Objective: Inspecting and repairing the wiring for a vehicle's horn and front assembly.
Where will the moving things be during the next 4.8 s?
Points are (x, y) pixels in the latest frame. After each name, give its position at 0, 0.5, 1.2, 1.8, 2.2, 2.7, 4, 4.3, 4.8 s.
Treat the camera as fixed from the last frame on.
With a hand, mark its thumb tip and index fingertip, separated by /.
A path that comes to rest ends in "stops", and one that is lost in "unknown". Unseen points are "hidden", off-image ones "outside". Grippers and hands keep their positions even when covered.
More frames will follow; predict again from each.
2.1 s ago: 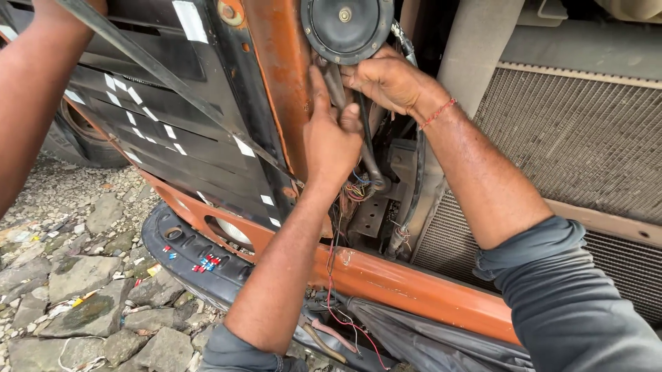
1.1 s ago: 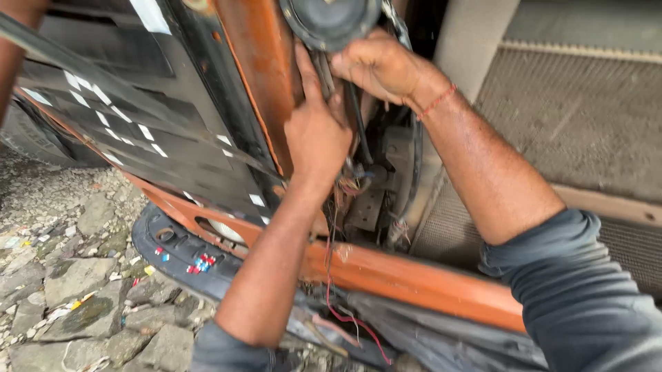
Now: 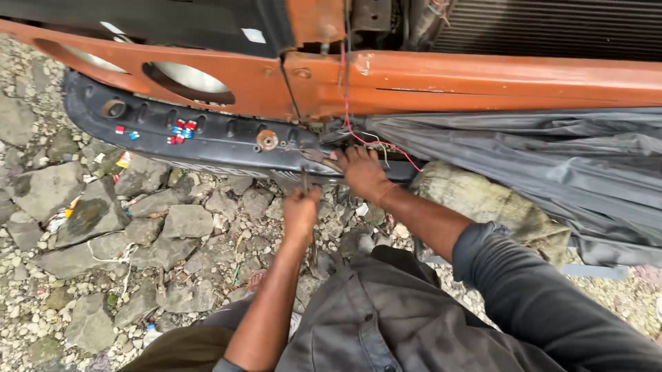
metal ring wrench: (307, 207) (295, 206) (381, 99) outside outside outside outside outside outside
pliers with yellow and pink handles: (331, 160) (369, 168) outside outside outside hidden hidden hidden hidden
left hand: (316, 190)/(317, 190) (305, 200)/(306, 200) (426, 72)/(414, 71) outside outside outside unknown
right hand: (350, 181)/(338, 150) (347, 163)/(346, 154) (409, 139)/(399, 101) outside outside outside unknown

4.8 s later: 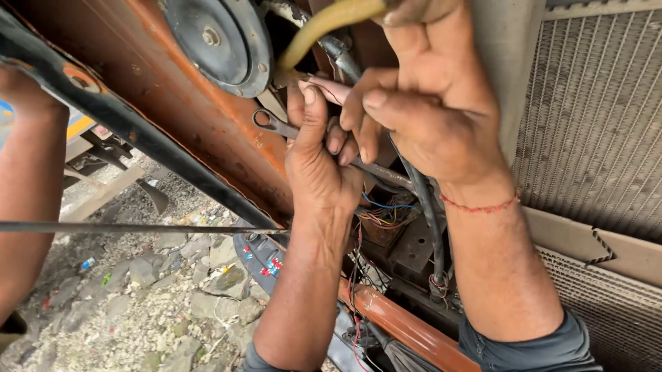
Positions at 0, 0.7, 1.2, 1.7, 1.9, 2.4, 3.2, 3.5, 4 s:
metal ring wrench: (336, 153) (344, 155) (326, 171) (352, 186) (355, 189) (368, 199) (355, 194) (356, 194) (332, 206)
pliers with yellow and pink handles: (316, 57) (332, 52) (540, 68) (485, 60) (474, 60) (394, 22) (358, 42) (342, 37) (357, 43)
thick black sleeved cable: (412, 170) (412, 170) (384, 120) (379, 138) (381, 139) (372, 140) (367, 150) (375, 148) (384, 129)
left hand: (304, 94)/(311, 81) (324, 100)/(319, 85) (366, 147)/(355, 129) (379, 147)/(379, 141) (381, 149)/(378, 140) (358, 158)/(373, 144) (362, 164)/(373, 148) (368, 162)/(382, 141) (342, 171)/(349, 153)
right hand: (374, 94)/outside (396, 88)/outside (618, 130)/(577, 103) (592, 92)/(642, 24) (545, 61)/outside (453, 61)/outside (416, 84)/(406, 4) (417, 73)/outside (395, 66)/(410, 14)

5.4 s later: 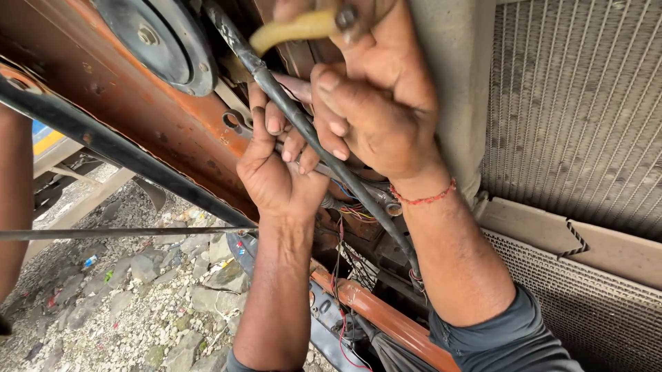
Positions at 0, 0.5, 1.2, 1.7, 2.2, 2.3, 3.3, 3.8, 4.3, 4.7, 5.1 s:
metal ring wrench: (312, 164) (313, 165) (267, 252) (248, 161) (282, 136) (285, 129) (261, 129) (291, 132) (304, 130) (290, 139) (256, 138)
pliers with yellow and pink handles: (281, 57) (280, 57) (282, 44) (297, 37) (310, 32) (309, 26) (317, 23) (307, 15) (301, 10) (279, 6) (271, 14)
left hand: (251, 112)/(256, 82) (250, 114)/(256, 89) (242, 189)/(255, 190) (213, 97)/(222, 109) (216, 74)/(231, 72) (216, 62)/(239, 64) (247, 99)/(255, 107) (240, 87)/(260, 90) (243, 87)/(267, 85) (238, 97)/(272, 108) (239, 107)/(260, 127)
right hand: (332, 77)/(343, 15) (333, 74)/(354, 40) (329, 56)/(354, 40) (345, 49)/(373, 38) (348, 47)/(378, 34) (347, 45)/(378, 32) (353, 26)/outside (350, 43)/outside (341, 56)/outside (346, 61)/outside (354, 67)/outside

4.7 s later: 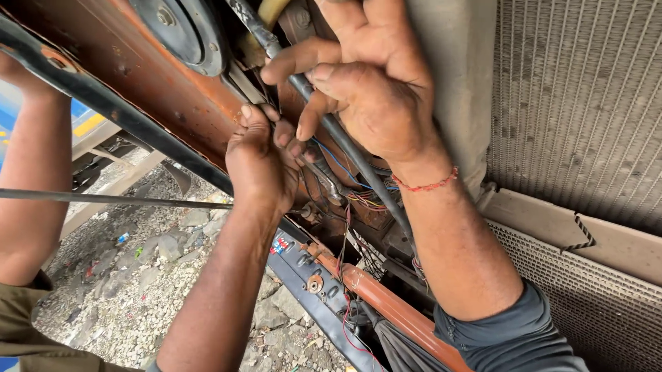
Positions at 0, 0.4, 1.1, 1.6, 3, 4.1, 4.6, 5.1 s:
metal ring wrench: (288, 143) (256, 141) (295, 237) (360, 339) hidden hidden hidden (348, 234)
pliers with yellow and pink handles: (269, 26) (261, 33) (326, 101) (461, 358) (296, 321) (361, 241) (357, 242) (357, 232)
left hand: (242, 104)/(271, 114) (242, 112)/(261, 131) (336, 237)/(336, 250) (379, 340)/(376, 340) (364, 306)/(371, 316) (365, 215)/(346, 203) (362, 224)/(344, 209) (357, 208)/(350, 212)
right hand: (325, 72)/outside (331, 77)/outside (478, 119)/(507, 83) outside (325, 370)/(313, 362) outside outside outside

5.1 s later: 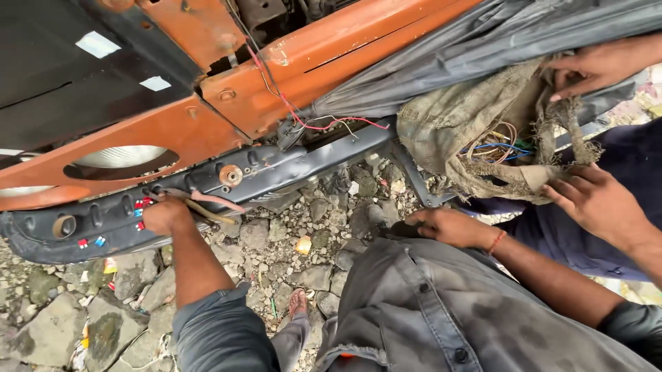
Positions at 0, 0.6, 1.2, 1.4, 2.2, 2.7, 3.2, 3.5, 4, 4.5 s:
metal ring wrench: (191, 218) (179, 190) stops
pliers with yellow and pink handles: (194, 202) (226, 178) stops
frayed burlap tool sack: (486, 134) (486, 134) (486, 134) (486, 134) (465, 140) (472, 136) (478, 131) (473, 135) (474, 155) (525, 130)
test lamp with wire lead: hidden hidden (490, 133) (490, 133) (462, 151) (511, 134) (501, 135) (503, 139) outside outside
left hand: (167, 195)/(167, 206) (247, 174)/(222, 166) (270, 156)/(237, 142) (265, 153)/(230, 142) (429, 175)/(430, 154) (433, 168)/(423, 147) (454, 160)/(438, 133) (489, 160)/(473, 142) (480, 142)/(454, 148) (636, 148)/(599, 159)
right hand: (419, 233)/(409, 222) (336, 211)/(319, 199) (414, 212)/(402, 195) (441, 205)/(430, 191) (463, 171)/(468, 170) (522, 130)/(521, 109) (512, 150)/(509, 151) (509, 142)/(503, 157) outside outside

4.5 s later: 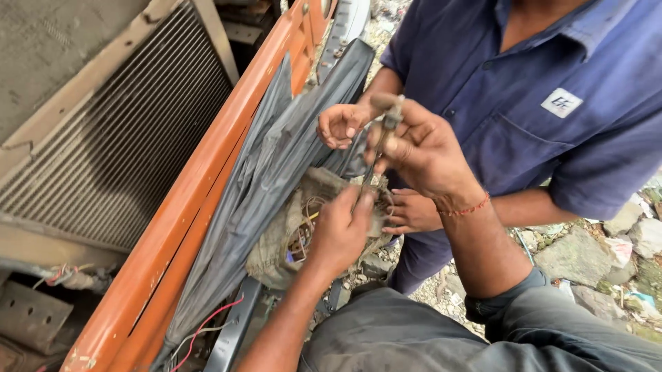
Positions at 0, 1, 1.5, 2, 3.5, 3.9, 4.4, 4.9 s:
frayed burlap tool sack: (308, 229) (308, 229) (302, 242) (293, 242) (287, 251) (293, 252) (311, 243) (297, 252)
test lamp with wire lead: (387, 129) (420, 115) (391, 151) (391, 151) hidden hidden hidden hidden
left hand: (369, 196)/(365, 207) (328, 258)/(314, 241) (298, 264)/(268, 248) (238, 272)/(231, 264) (234, 279)/(238, 274) (245, 282)/(244, 280) (256, 276)/(255, 273) (239, 283)/(247, 281)
right hand: (390, 141)/(374, 99) (415, 123)/(423, 94) (325, 246)/(309, 244) (331, 211)/(311, 204) (287, 237)/(287, 216) (322, 231)/(311, 227) (356, 225)/(354, 215) (335, 231)/(323, 214)

